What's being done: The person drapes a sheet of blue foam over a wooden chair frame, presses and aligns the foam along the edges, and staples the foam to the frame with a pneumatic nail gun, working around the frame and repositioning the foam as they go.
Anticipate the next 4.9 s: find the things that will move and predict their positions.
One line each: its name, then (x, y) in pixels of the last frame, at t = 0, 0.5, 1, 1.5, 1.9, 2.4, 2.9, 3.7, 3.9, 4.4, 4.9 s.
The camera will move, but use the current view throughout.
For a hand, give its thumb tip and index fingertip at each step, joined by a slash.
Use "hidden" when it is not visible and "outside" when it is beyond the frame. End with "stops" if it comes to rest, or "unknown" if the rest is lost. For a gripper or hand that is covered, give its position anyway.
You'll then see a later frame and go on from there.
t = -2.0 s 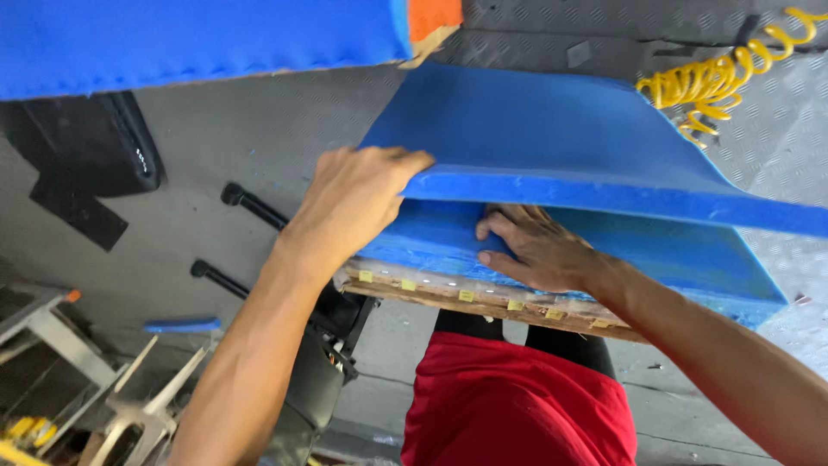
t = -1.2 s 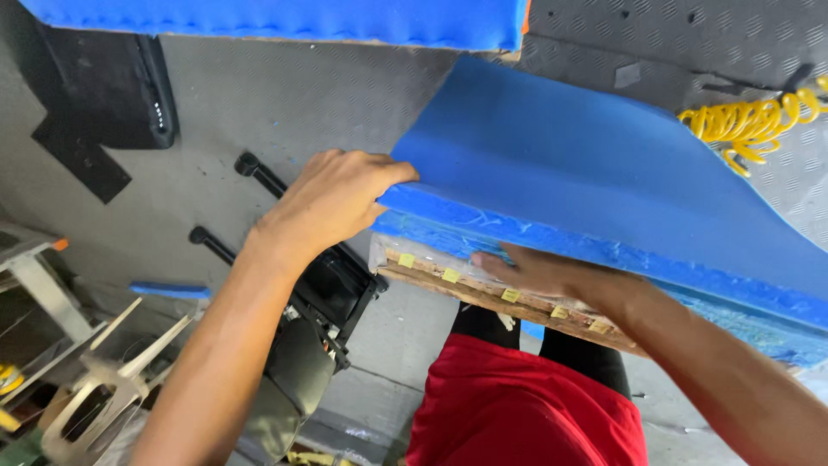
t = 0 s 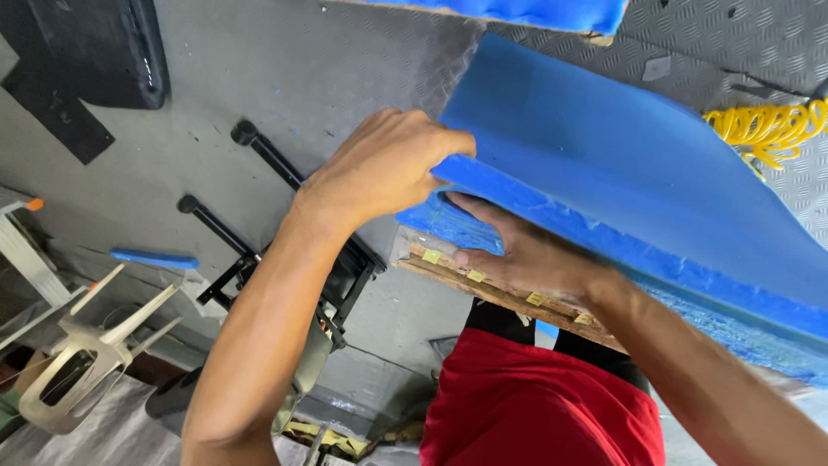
blue foam sheet: (602, 175) (609, 163) (588, 182) (581, 195) (590, 159) (590, 137) (592, 100) (554, 105) (570, 130) (571, 208) (592, 167)
padded wooden chair frame: (569, 298) (555, 287) (534, 312) (601, 293) (601, 293) (601, 293) (601, 293) (539, 265) (529, 264) (537, 352) (537, 352)
left hand: (438, 171)/(464, 153) (464, 148)/(495, 119) (448, 228)/(463, 227) (409, 265)/(433, 263) (424, 183)/(434, 165) (406, 155)/(398, 123) (594, 265)/(584, 257) (597, 276)/(606, 247) (596, 267)/(597, 234) (476, 208)/(489, 197) (462, 60)/(473, 55)
right hand: (456, 263)/(455, 199) (458, 290)/(433, 237) (484, 286)/(476, 242) (604, 286)/(608, 249) (720, 313)/(728, 277) (786, 212)/(791, 187) (819, 116)/outside (775, 96)/(784, 75) (774, 129)/(779, 108) (674, 374)/(665, 344) (724, 330)/(737, 301)

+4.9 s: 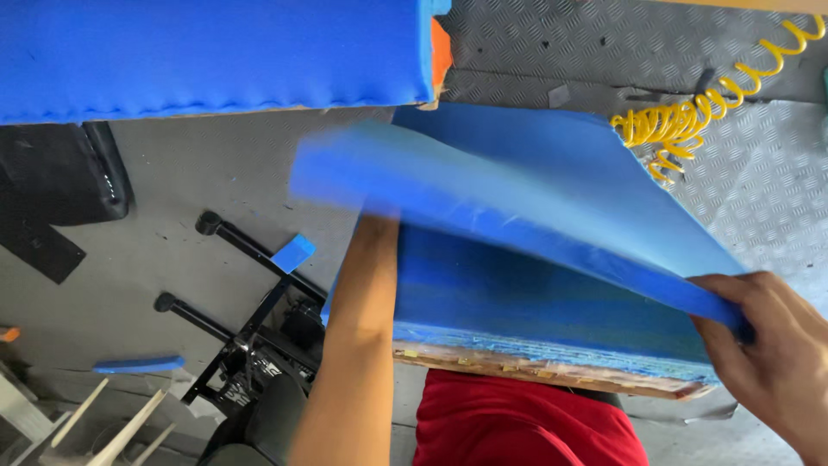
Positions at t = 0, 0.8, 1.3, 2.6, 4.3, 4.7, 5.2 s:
blue foam sheet: (530, 188) (502, 247) (501, 247) (493, 235) (471, 238) (461, 232) (463, 213)
left hand: (396, 121)/(408, 115) (400, 276)/(412, 266) (466, 363)/(463, 334) (430, 340)/(452, 327) (401, 384)/(424, 358) (401, 370)/(423, 345) (470, 320)/(508, 266)
right hand: (692, 312)/(693, 282) (616, 445)/(609, 424) (597, 458)/(581, 412) (686, 369)/(640, 302) (560, 142)/(585, 129) (574, 243)/(598, 222) (597, 264)/(590, 243)

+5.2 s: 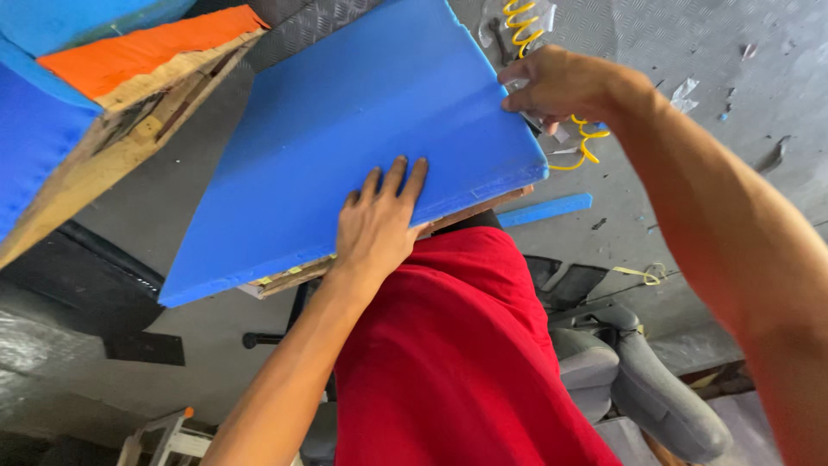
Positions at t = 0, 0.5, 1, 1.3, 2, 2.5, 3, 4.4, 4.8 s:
blue foam sheet: (362, 142) (351, 117) (356, 139) (360, 143) (372, 150) (385, 148) (408, 105) (443, 130) (412, 111)
left hand: (424, 223)/(420, 161) (380, 168)/(400, 125) (383, 219)/(407, 177) (406, 227)/(425, 192) (458, 241)/(458, 213) (502, 235)/(498, 205) (372, 186)/(376, 185) (413, 259)/(403, 234) (431, 236)/(414, 209)
right hand: (508, 106)/(501, 89) (496, 120)/(489, 100) (494, 125)/(469, 94) (523, 135)/(490, 119) (462, 100)/(474, 79) (454, 126)/(454, 92) (451, 81)/(472, 54) (402, 107)/(390, 89) (361, 89)/(342, 92)

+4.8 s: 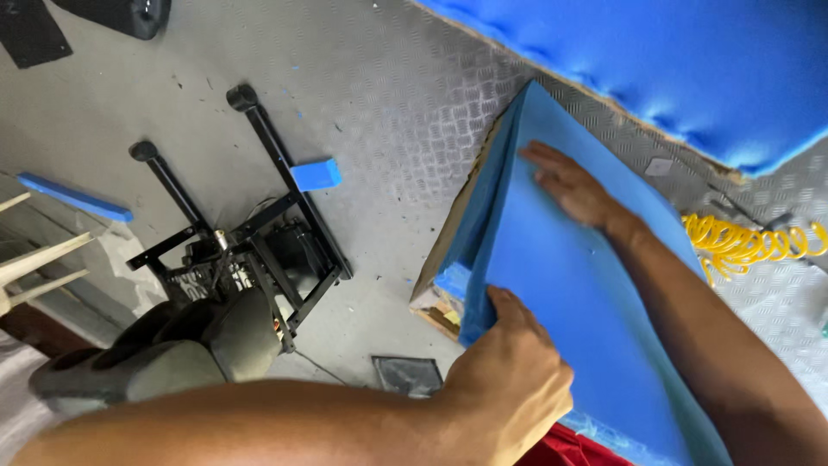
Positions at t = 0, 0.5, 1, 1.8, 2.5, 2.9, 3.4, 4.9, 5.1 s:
blue foam sheet: (576, 272) (594, 276) (633, 273) (647, 275) (641, 287) (651, 260) (649, 259) (670, 270) (674, 270)
padded wooden chair frame: (459, 246) (459, 246) (459, 246) (513, 267) (523, 287) (544, 276) (552, 288) (542, 278) (529, 258)
left hand: (513, 394)/(514, 348) (575, 402)/(559, 345) (545, 352)/(557, 302) (538, 209)/(540, 186) (544, 214)/(554, 197) (553, 151)/(552, 140) (563, 160)/(568, 136) (568, 206)/(567, 179) (570, 237)/(566, 203)
right hand: (536, 175)/(518, 149) (516, 223)/(510, 227) (572, 216)/(561, 214) (585, 209)/(556, 196) (574, 216)/(566, 223) (551, 138)/(588, 161) (547, 135)/(556, 156) (563, 205)/(597, 225) (603, 232)/(657, 253)

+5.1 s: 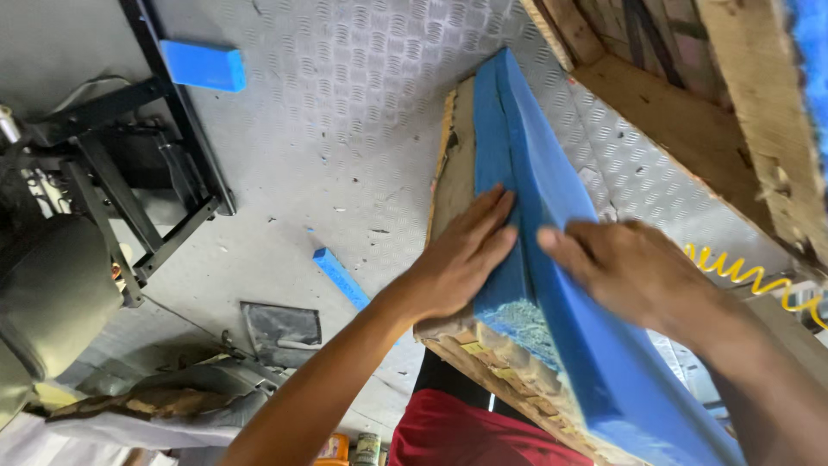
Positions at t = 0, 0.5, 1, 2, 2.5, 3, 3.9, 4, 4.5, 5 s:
blue foam sheet: (589, 285) (582, 274) (566, 271) (545, 287) (545, 262) (505, 244) (474, 198) (476, 196) (489, 186) (460, 199)
padded wooden chair frame: (476, 252) (476, 254) (460, 226) (443, 238) outside stops
left hand: (506, 231)/(504, 192) (511, 258)/(511, 209) (501, 254)/(508, 208) (444, 246)/(477, 224) (431, 331)/(524, 306) (386, 223)/(435, 220) (300, 147)/(361, 153) (304, 139)/(363, 147) (323, 122)/(370, 129) (278, 108)/(331, 115)
right hand: (544, 239)/(573, 263) (564, 288)/(569, 295) (504, 303)/(523, 319) (545, 339)/(529, 281) (590, 381)/(611, 336) (528, 361)/(547, 325) (489, 336)/(510, 313) (491, 331)/(517, 310) (578, 324)/(531, 285) (466, 308)/(448, 305)

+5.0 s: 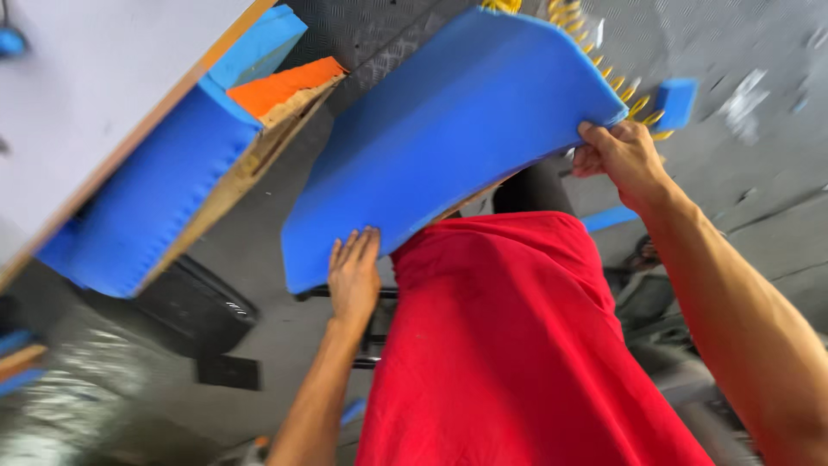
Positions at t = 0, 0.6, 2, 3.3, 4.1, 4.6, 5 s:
blue foam sheet: (446, 142) (434, 150) (432, 100) (417, 94) (448, 85) (469, 79) (455, 74)
padded wooden chair frame: (472, 198) (472, 198) (556, 100) (537, 104) (546, 104) (551, 104) (568, 98)
pneumatic nail gun: (597, 133) (597, 133) (597, 133) (597, 133) (524, 143) (504, 188) (503, 293)
yellow coiled air hose: (595, 58) (595, 58) (595, 58) (595, 58) (595, 58) (544, 20) (654, 153)
left hand: (367, 256)/(374, 229) (413, 77)/(412, 67) (456, 207)/(480, 164) (461, 206)/(480, 190) unknown
right hand: (586, 127)/(580, 146) (515, 183)/(506, 181) (471, 208)/(485, 203) (443, 218)/(454, 215) (508, 148)/(519, 128) (485, 205)/(504, 182) (459, 328)/(472, 279)

